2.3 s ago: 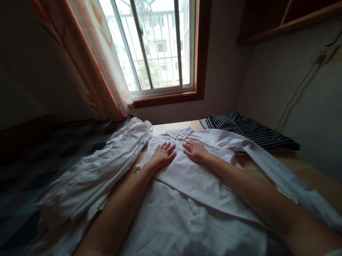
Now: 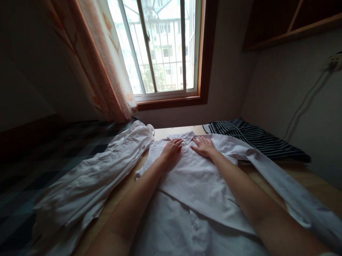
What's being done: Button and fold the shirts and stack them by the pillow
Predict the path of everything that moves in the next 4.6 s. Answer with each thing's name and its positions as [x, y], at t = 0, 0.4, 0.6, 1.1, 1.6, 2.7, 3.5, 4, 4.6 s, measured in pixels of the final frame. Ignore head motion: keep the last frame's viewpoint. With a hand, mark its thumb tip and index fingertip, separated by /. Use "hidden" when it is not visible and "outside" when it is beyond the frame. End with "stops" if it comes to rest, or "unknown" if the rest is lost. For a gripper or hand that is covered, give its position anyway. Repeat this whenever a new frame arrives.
left hand: [180, 147]/[183, 141] [185, 152]/[185, 146] [185, 153]/[185, 146] [180, 158]/[179, 150] [180, 162]/[177, 153] [164, 156]/[156, 149] [166, 157]/[165, 153] [172, 173]/[169, 163] [170, 173]/[169, 163]

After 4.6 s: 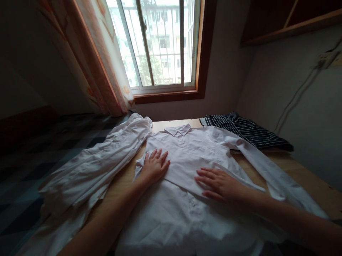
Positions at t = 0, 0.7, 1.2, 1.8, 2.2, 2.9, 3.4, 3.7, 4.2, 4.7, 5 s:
left hand: [168, 161]/[167, 153] [168, 161]/[166, 153] [168, 161]/[166, 153] [168, 161]/[166, 153] [168, 161]/[166, 153] [168, 161]/[167, 153] [166, 156]/[165, 163] [167, 162]/[159, 177] [158, 175]/[146, 179] [146, 176]/[142, 179] [144, 179]/[145, 179]
right hand: [203, 192]/[194, 177] [216, 155]/[211, 146] [250, 152]/[257, 154] [227, 141]/[230, 145] [186, 146]/[187, 150] [216, 171]/[224, 170] [170, 171]/[174, 175] [191, 170]/[181, 165] [221, 149]/[217, 140] [226, 151]/[222, 146] [230, 148]/[227, 146]

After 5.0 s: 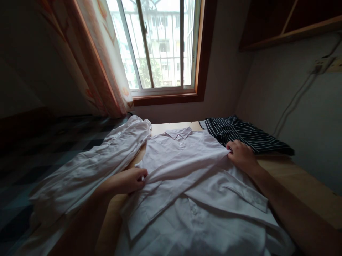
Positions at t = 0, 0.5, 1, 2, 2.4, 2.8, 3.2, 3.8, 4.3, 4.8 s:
left hand: [143, 185]/[144, 184] [143, 186]/[145, 183] [147, 184]/[144, 184] [146, 184]/[144, 187] [144, 185]/[144, 189] [146, 174]/[148, 174] [151, 171]/[143, 179] [152, 174]/[146, 181] [152, 174]/[146, 181] [150, 175]/[143, 180]
right hand: [231, 152]/[228, 150] [233, 149]/[230, 146] [231, 152]/[224, 149] [208, 127]/[210, 130] [209, 131]/[211, 134] [210, 131]/[213, 134] [209, 131]/[212, 135] [211, 132]/[215, 137] [218, 141]/[220, 144] [220, 143]/[221, 143]

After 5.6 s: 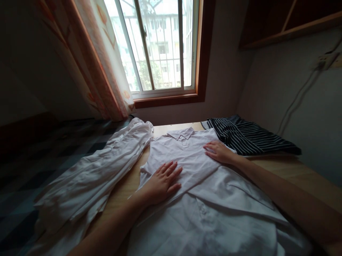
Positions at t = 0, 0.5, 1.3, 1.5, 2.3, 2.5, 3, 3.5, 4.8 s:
right hand: [205, 152]/[203, 147] [204, 142]/[206, 136] [203, 140]/[205, 132] [185, 155]/[184, 147] [186, 161]/[184, 152] [189, 158]/[188, 150] [196, 151]/[195, 144] [203, 146]/[205, 138] [209, 141]/[209, 135]

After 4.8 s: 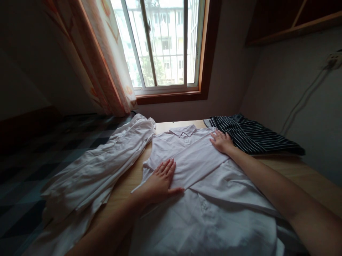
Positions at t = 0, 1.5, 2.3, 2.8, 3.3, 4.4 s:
left hand: [183, 191]/[178, 164] [185, 190]/[178, 166] [174, 192]/[178, 175] [164, 199]/[171, 182] [191, 175]/[194, 163] unknown
right hand: [211, 139]/[212, 133] [207, 144]/[206, 138] [208, 143]/[208, 137] unknown

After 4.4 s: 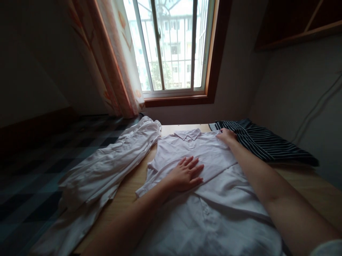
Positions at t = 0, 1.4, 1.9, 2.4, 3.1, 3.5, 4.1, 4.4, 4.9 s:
white collared button-up shirt: [200, 186] [204, 200] [205, 200] [204, 199] [197, 197] [187, 176] [187, 165] stops
right hand: [217, 135]/[220, 132] [228, 185]/[230, 185] [234, 167]/[231, 164] unknown

